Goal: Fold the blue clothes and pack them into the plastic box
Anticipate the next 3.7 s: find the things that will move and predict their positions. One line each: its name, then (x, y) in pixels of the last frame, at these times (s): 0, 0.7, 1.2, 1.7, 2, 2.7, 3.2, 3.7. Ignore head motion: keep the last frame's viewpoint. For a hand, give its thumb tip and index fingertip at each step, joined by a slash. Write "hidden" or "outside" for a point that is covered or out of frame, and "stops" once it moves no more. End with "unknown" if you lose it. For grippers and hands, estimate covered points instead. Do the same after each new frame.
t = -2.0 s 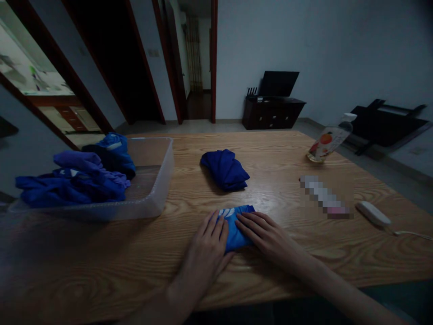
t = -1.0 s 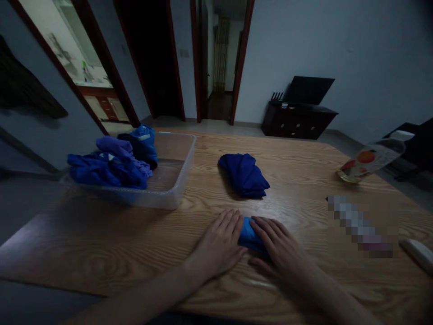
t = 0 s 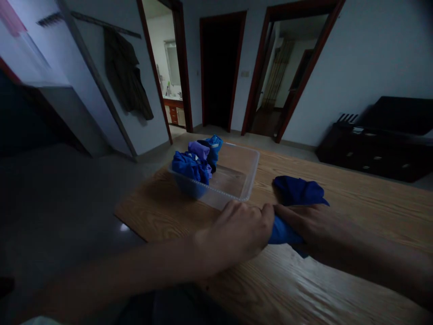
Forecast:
bright blue garment with white print: (279, 231) (225, 155) (226, 153) (230, 154) (229, 154) (225, 153) stops
clear plastic box: (216, 178) (216, 178) (216, 178) (216, 178) (220, 182) (220, 184) (223, 183) (225, 185)
left hand: (263, 226)/(265, 216) (223, 156)/(225, 147) (225, 171)/(226, 165) (227, 169)/(231, 169) (228, 169)/(235, 168) (227, 172)/(229, 169) (225, 167)/(225, 166) (227, 168)/(227, 169)

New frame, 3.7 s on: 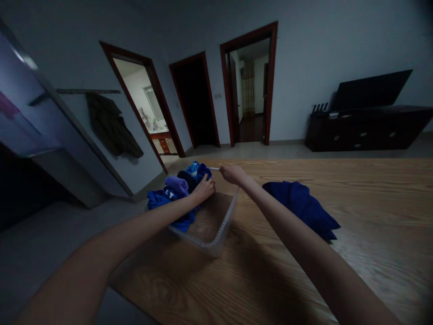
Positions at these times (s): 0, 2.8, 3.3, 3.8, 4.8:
bright blue garment with white print: (205, 174) hidden (223, 180) stops
right hand: (221, 177)/(222, 171) (234, 199)/(237, 191) (231, 200)/(235, 191) (233, 202)/(237, 194) (234, 205)/(238, 197)

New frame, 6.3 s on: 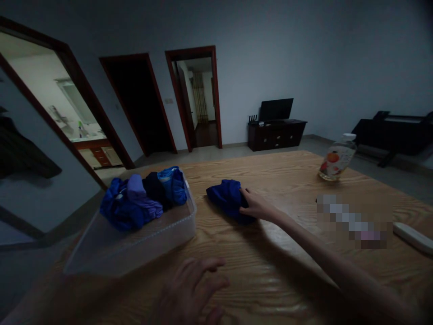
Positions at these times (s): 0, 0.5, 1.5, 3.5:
dark blue garment: (231, 199) (244, 276) (255, 284) (254, 302)
left hand: (214, 309)/(223, 282) (233, 304)/(212, 258) (228, 301)/(245, 286) (239, 267)/(223, 234)
right hand: (241, 209)/(239, 193) (264, 277)/(249, 259) (278, 264)/(258, 232) unknown

